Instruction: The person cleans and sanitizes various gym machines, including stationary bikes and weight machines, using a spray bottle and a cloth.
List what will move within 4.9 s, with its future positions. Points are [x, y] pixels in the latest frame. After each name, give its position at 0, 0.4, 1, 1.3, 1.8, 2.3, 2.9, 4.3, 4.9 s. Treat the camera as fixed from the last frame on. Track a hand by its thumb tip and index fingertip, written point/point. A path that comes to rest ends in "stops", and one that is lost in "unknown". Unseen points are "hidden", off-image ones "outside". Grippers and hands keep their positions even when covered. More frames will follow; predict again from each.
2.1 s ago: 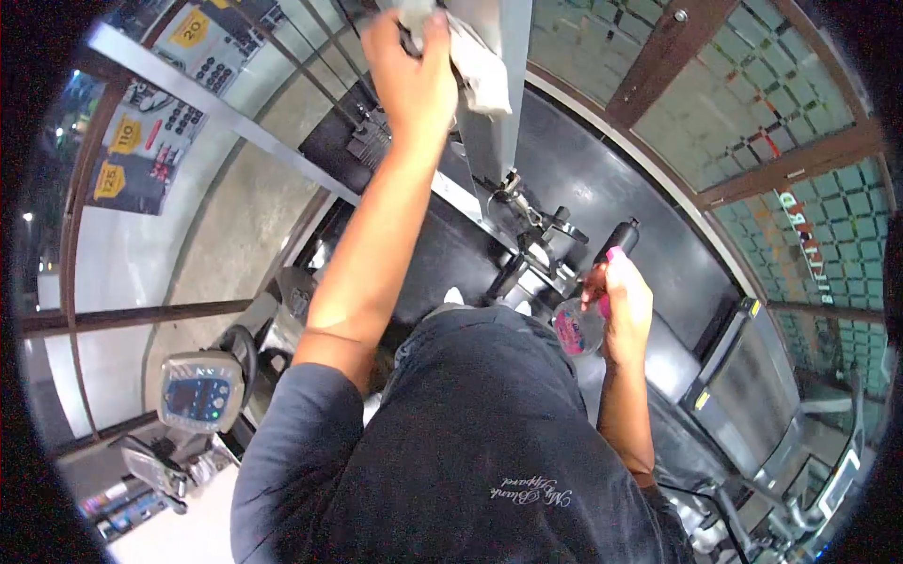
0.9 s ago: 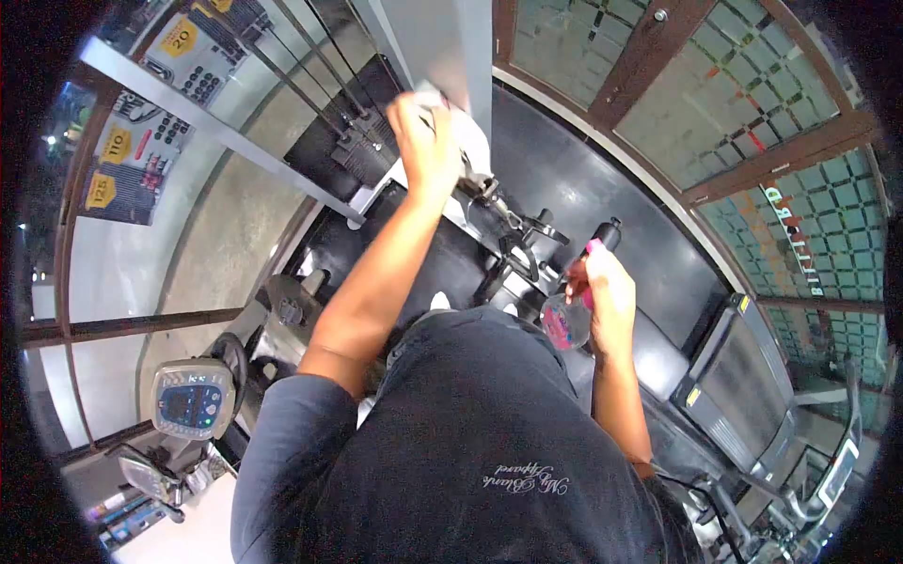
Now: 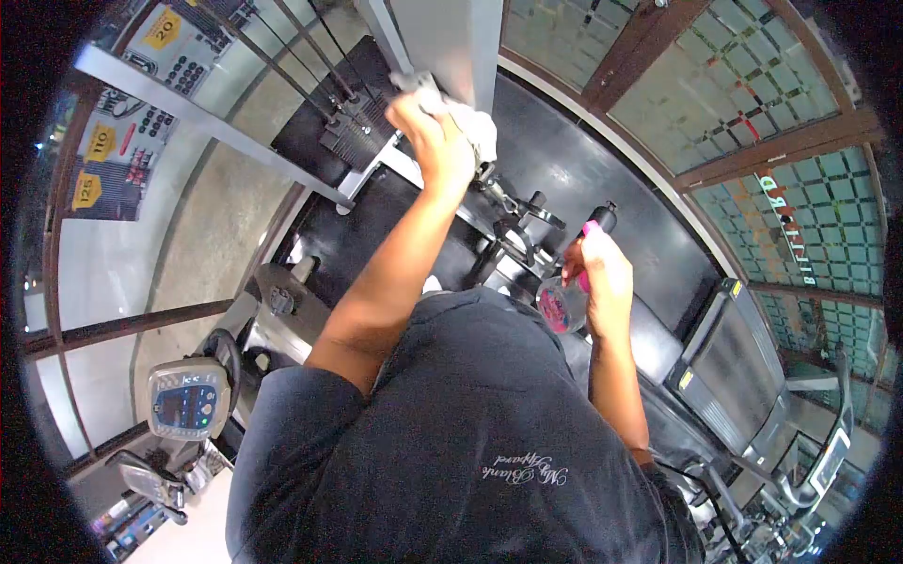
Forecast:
white cleaning cloth: [463, 121] [465, 121] [464, 137] [465, 161] [462, 153] [466, 160] [448, 135] [441, 74] [419, 3]
left hand: [440, 108]/[426, 100] [441, 113]/[429, 103] [449, 130]/[437, 121] [454, 156]/[442, 150] [448, 149]/[437, 143] [449, 150]/[436, 148] [434, 121]/[423, 119] [437, 64]/[420, 60] outside

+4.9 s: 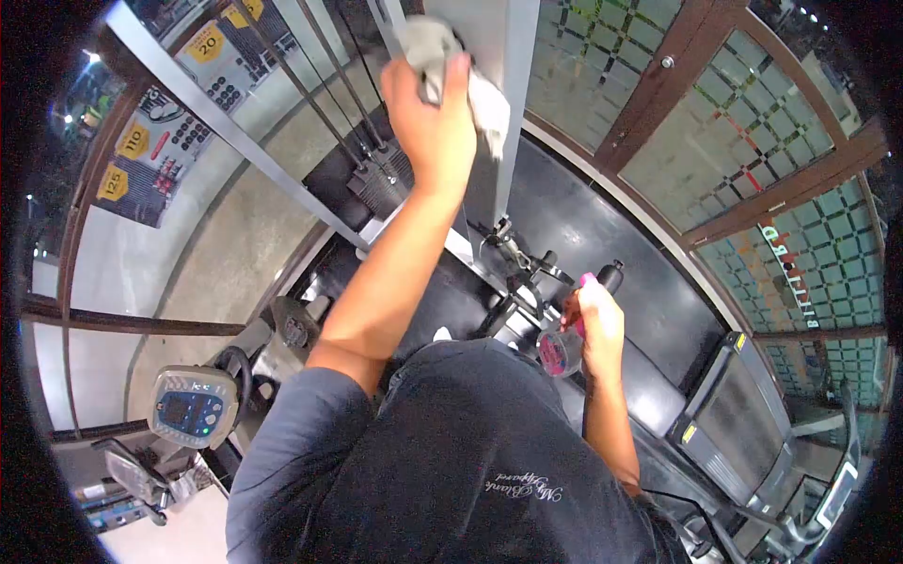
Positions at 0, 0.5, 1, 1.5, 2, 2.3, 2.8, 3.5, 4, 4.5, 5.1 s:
white cleaning cloth: [463, 79] [465, 17] [446, 0] outside outside outside outside outside hidden [427, 36] [444, 112]
left hand: [465, 68]/[440, 62] outside outside outside outside unknown

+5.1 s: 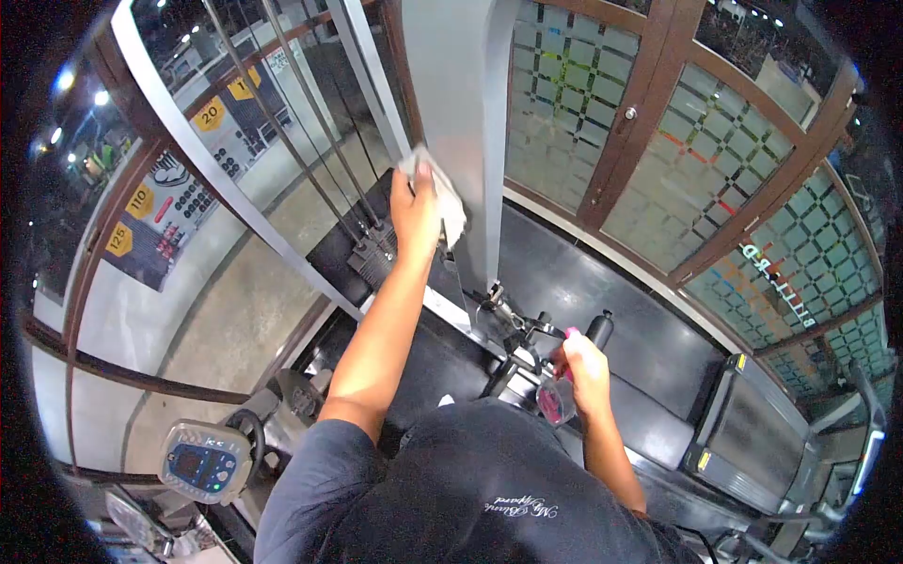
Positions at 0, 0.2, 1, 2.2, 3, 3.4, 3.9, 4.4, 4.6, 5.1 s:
white cleaning cloth: [440, 195] [437, 115] [535, 107] [530, 197] [497, 249] [498, 262] [497, 271] [506, 258] [498, 280] [534, 368]
clear spray bottle with pink nozzle: [559, 388] [558, 389] [569, 390] [590, 394] [590, 402] [602, 400] [608, 400] [618, 400] [620, 402] [625, 424]
left hand: [423, 160]/[421, 149] [428, 108]/[410, 91] [519, 145]/[533, 132] [523, 233]/[533, 222] [512, 273]/[516, 263] [511, 281]/[511, 275] [505, 295]/[506, 290] [519, 273]/[518, 268] [503, 298]/[503, 295] [534, 357]/[539, 350]
right hand: [572, 339]/[559, 351] [571, 339]/[560, 350] [578, 344]/[569, 352] [607, 354]/[596, 359] [606, 365]/[599, 357] [616, 364]/[609, 358] [617, 365]/[609, 366] [627, 366]/[617, 369] [627, 368]/[619, 373] [641, 389]/[631, 394]

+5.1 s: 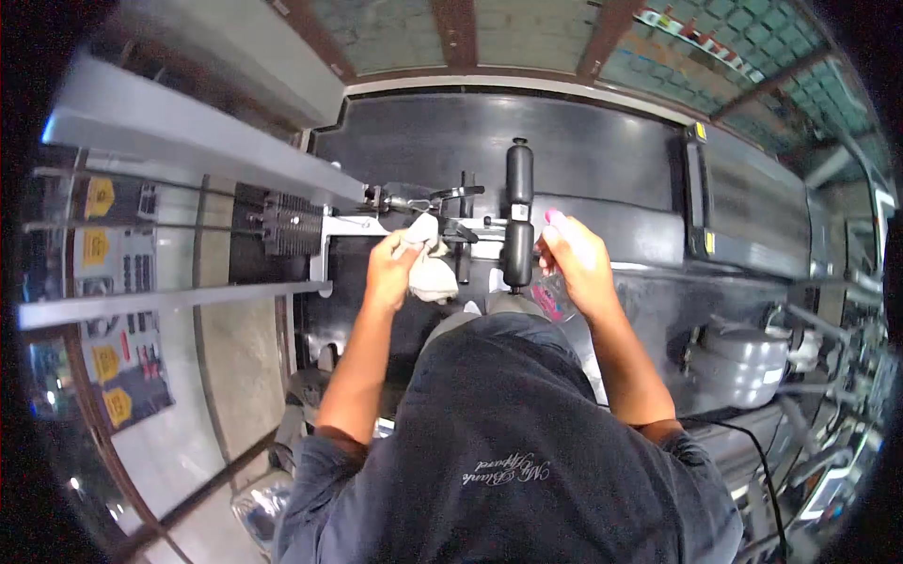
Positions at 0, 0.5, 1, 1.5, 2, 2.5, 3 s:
white cleaning cloth: [427, 259] [510, 301] [712, 329] [752, 310] [799, 257] [807, 221] [781, 175]
clear spray bottle with pink nozzle: [550, 282] [622, 361] [754, 401] [797, 374] [833, 308] [844, 254] [833, 187]
left hand: [420, 248]/[422, 237] [507, 282]/[513, 265] [722, 305]/[724, 297] [760, 288]/[761, 281] [803, 237]/[800, 232] [807, 204]/[805, 199] [778, 159]/[773, 153]
right hand: [548, 230]/[541, 240] [640, 322]/[628, 329] [774, 379]/[769, 370] [815, 355]/[808, 353] [843, 289]/[836, 289] [848, 234]/[844, 236] [832, 166]/[828, 169]

